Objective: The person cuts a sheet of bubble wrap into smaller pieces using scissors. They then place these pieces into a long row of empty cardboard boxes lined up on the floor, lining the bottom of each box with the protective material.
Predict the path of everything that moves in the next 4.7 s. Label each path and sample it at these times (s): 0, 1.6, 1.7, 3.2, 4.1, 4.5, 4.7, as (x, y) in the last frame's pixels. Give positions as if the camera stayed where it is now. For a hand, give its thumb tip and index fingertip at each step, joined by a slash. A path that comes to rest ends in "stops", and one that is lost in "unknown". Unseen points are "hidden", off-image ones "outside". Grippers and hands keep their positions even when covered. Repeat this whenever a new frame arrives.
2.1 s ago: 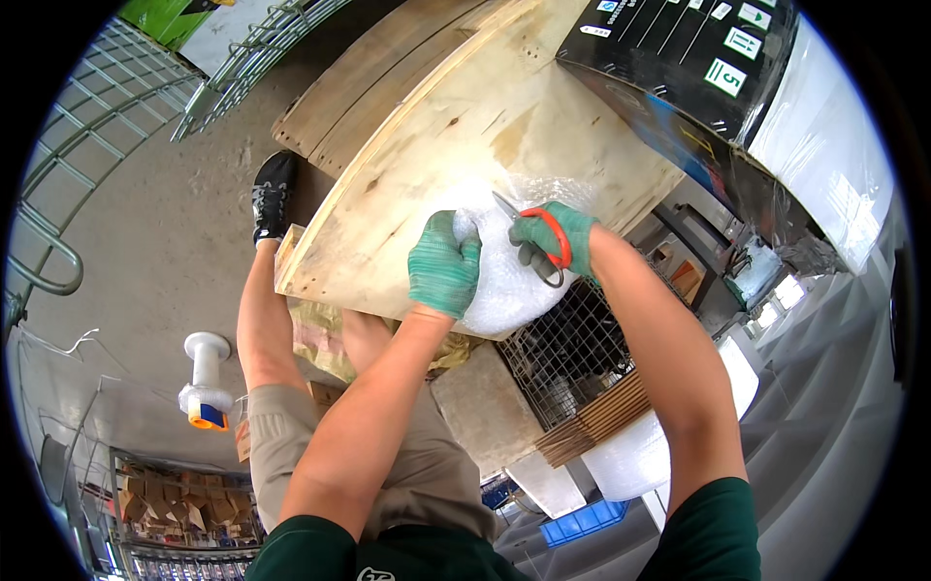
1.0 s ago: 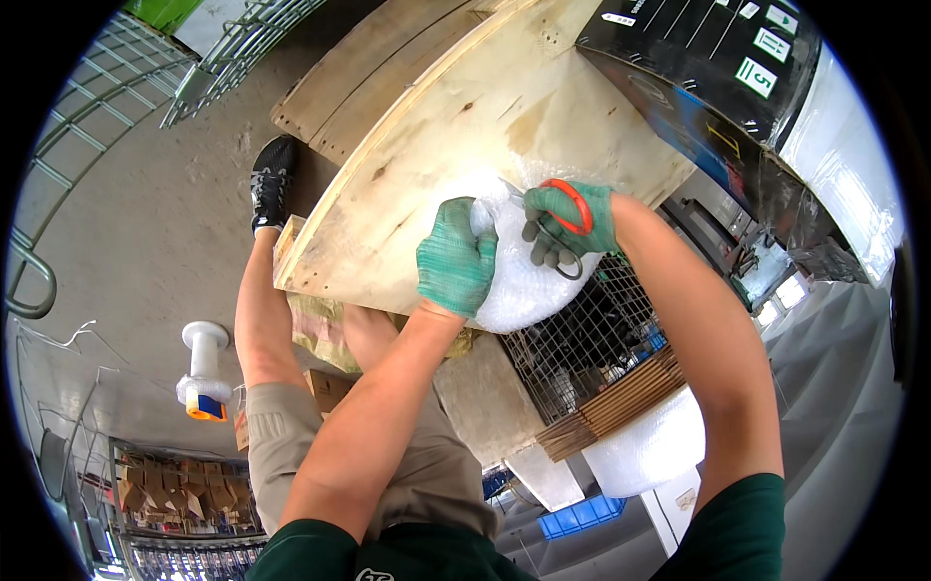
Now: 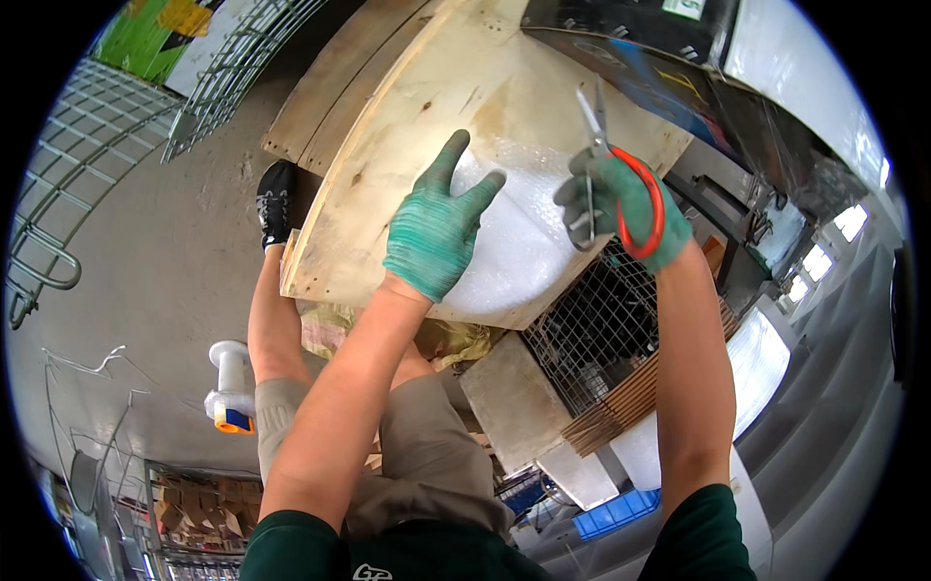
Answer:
red-handled scissors: (611, 171) (575, 301) (575, 300) (562, 324) (541, 273) (533, 273) (535, 279)
stack of bubble wrap sheets: (503, 232) (513, 236) (513, 235) (517, 229) (511, 219) stops
left hand: (482, 212)/(493, 171) (496, 255)/(492, 218) (497, 255)/(492, 217) (487, 253)/(478, 220) (491, 255)/(496, 229) stops
right hand: (584, 164)/(573, 174) (556, 317)/(555, 309) (557, 314)/(556, 307) (551, 326)/(541, 331) (531, 259)/(523, 288) (511, 262)/(517, 283) (512, 280)/(515, 295)

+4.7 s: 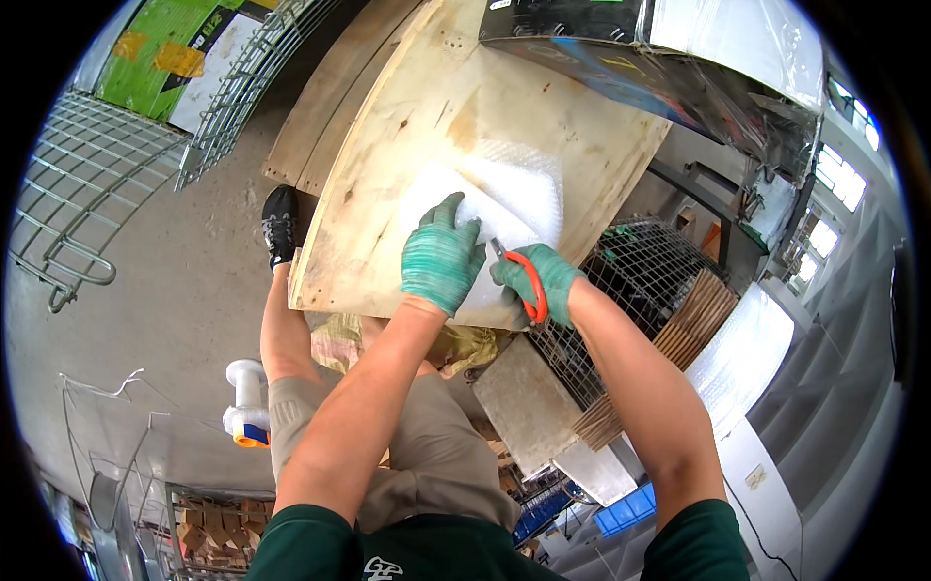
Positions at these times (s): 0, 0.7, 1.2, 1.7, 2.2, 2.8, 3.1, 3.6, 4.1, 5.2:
red-handled scissors: (515, 270) (517, 261) (505, 244) (502, 243) (499, 229) (499, 233) (526, 270) (508, 248) (489, 221) (487, 214)
stack of bubble wrap sheets: (489, 215) (486, 215) (484, 217) (479, 222) (476, 223) (470, 228) (484, 226) (482, 226) (478, 225) (483, 239)
left hand: (476, 248)/(474, 226) (472, 242)/(463, 224) (471, 242)/(469, 220) (460, 243)/(456, 221) (458, 250)/(452, 224) (444, 244)/(431, 220) (456, 239)/(443, 215) (460, 243)/(446, 218) (460, 250)/(452, 223) (455, 257)/(445, 229)
right hand: (492, 273)/(499, 287) (498, 267)/(502, 285) (483, 238)/(490, 254) (479, 245)/(483, 254) (475, 224)/(480, 239) (483, 237)/(486, 249) (515, 277)/(514, 288) (492, 251)/(499, 270) (470, 214)/(476, 232) (464, 208)/(470, 221)

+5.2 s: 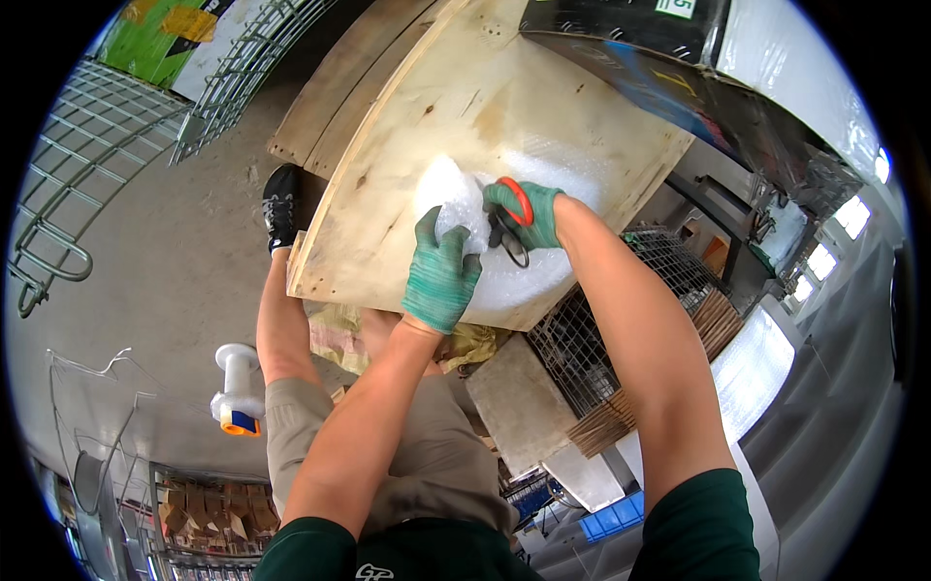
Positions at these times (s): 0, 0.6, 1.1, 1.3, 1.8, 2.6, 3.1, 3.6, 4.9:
red-handled scissors: (506, 212) (518, 223) (558, 224) (618, 221) (561, 214) (564, 317) (554, 294) (548, 294) (555, 249)
stack of bubble wrap sheets: (502, 240) (489, 249) (505, 246) (511, 236) (498, 228) (526, 262) (497, 247) (508, 259) (491, 258)
left hand: (470, 256)/(463, 225) (438, 261)/(420, 235) (450, 247)/(439, 222) (457, 241)/(446, 214) (469, 230)/(447, 208) (477, 316)/(527, 278) (482, 305)/(520, 229) (445, 277)/(463, 242) (515, 244)/(502, 237)
right hand: (484, 204)/(487, 218) (499, 210)/(494, 219) (545, 232)/(535, 225) (601, 229)/(611, 209) (530, 219)/(564, 220) (538, 291)/(575, 286) (559, 263)/(561, 264) (553, 268)/(556, 265) (515, 254)/(571, 236)

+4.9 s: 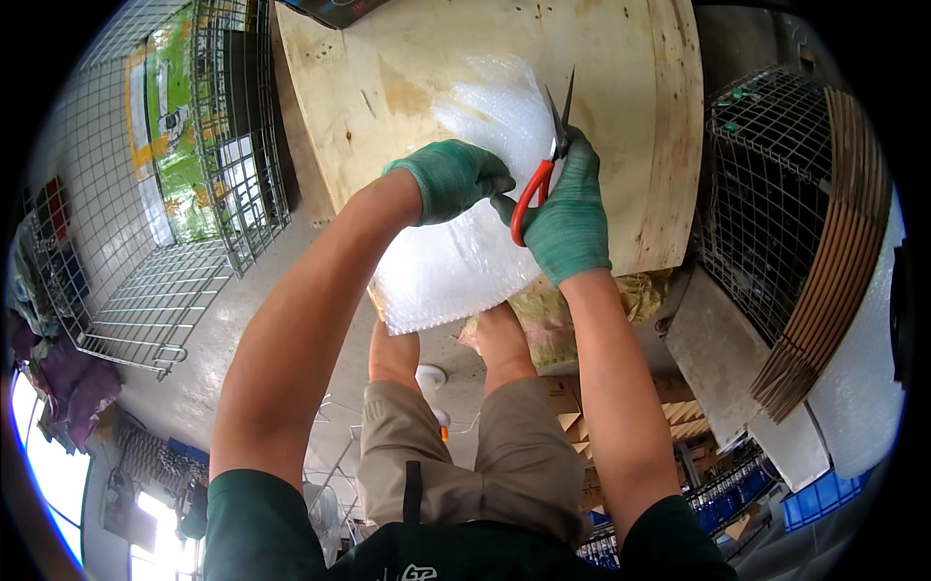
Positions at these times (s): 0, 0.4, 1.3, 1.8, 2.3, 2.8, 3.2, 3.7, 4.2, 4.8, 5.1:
red-handled scissors: (550, 163) (597, 153) (552, 143) (597, 142) (603, 144) (546, 180) (635, 338) (529, 493) (505, 279) (492, 262) (492, 262)
stack of bubble wrap sheets: (473, 218) (498, 189) (481, 182) (490, 193) (502, 214) (486, 219) (387, 237) (331, 382) (247, 260) (502, 432) (544, 575)
left hand: (497, 187)/(488, 187) (469, 255)/(492, 238) (477, 242)/(478, 227) (474, 241)/(442, 231) (482, 205)/(483, 160) (524, 328)/(482, 196) (353, 296)/(369, 224) (223, 381)/(279, 310) (178, 378)/(153, 258) (434, 516)/(454, 413) outside/(556, 552)
right hand: (504, 197)/(558, 134) (542, 170)/(594, 136) (515, 188)/(560, 123) (558, 147)/(599, 136) (555, 151)/(601, 134) (492, 195)/(552, 175) (626, 324)/(608, 296) (494, 512)/(513, 416) (498, 282)/(507, 276) (470, 502)/(536, 461) outside/(527, 562)

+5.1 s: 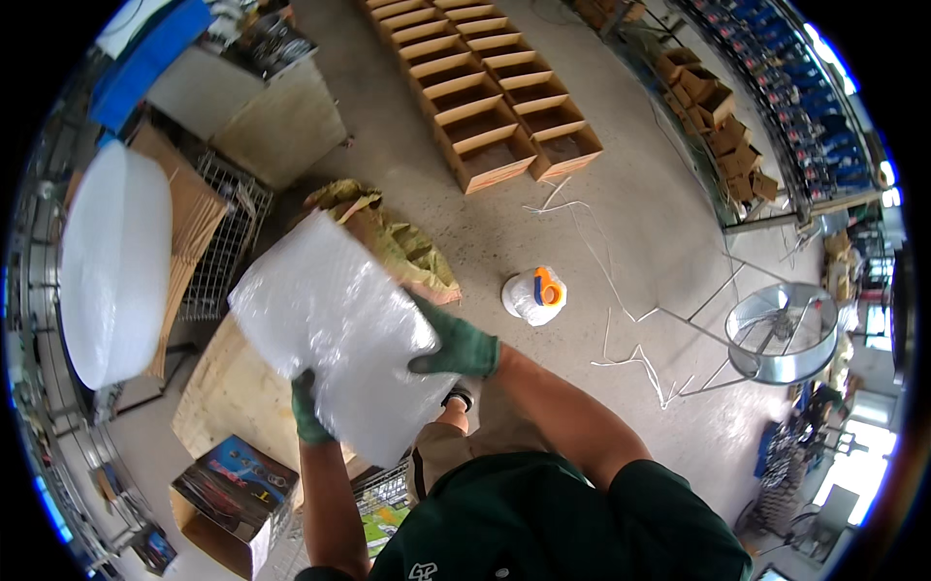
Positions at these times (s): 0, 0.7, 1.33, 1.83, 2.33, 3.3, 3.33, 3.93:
stack of bubble wrap sheets: (346, 331) (716, 244) (726, 82) outside outside outside outside outside
left hand: (306, 371)/(327, 339) (740, 256)/(710, 199) (730, 97)/(708, 67) (696, 7)/outside outside outside outside outside
right hand: (414, 367)/(413, 288) (711, 286)/(710, 259) (752, 122)/(752, 115) (690, 10)/outside outside outside outside outside

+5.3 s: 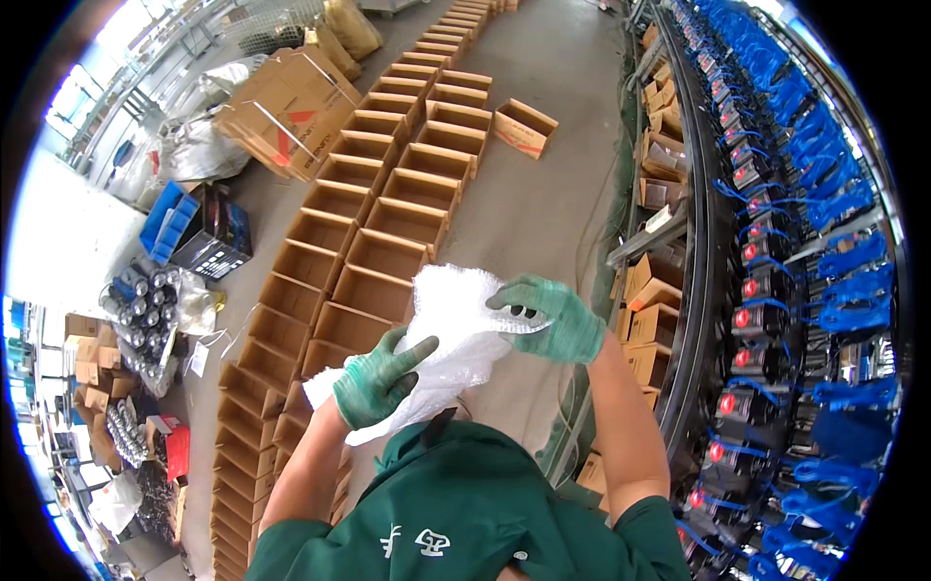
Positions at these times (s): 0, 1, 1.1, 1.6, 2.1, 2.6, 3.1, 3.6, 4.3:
stack of bubble wrap sheets: (433, 346) (507, 47) (497, 53) (507, 43) (520, 34) (484, 88) (490, 78) (478, 28) (457, 17)
single bubble wrap sheet: hidden (538, 44) (540, 49) (513, 27) (495, 7) outside outside (499, 15) outside
left hand: (409, 381)/(432, 343) (485, 69)/(495, 55) (484, 61)/(490, 48) (502, 41)/(485, 41) (515, 35)/(499, 36) (483, 95)/(468, 87) (490, 83)/(476, 78) (463, 25)/(463, 40) (468, 20)/(462, 19)
right hand: (518, 332)/(504, 314) (560, 52)/(534, 42) (559, 53)/(534, 42) (528, 28)/(517, 34) (521, 8)/(511, 11) outside (488, 1)/outside (489, 12)/(469, 14) outside/(465, 2)

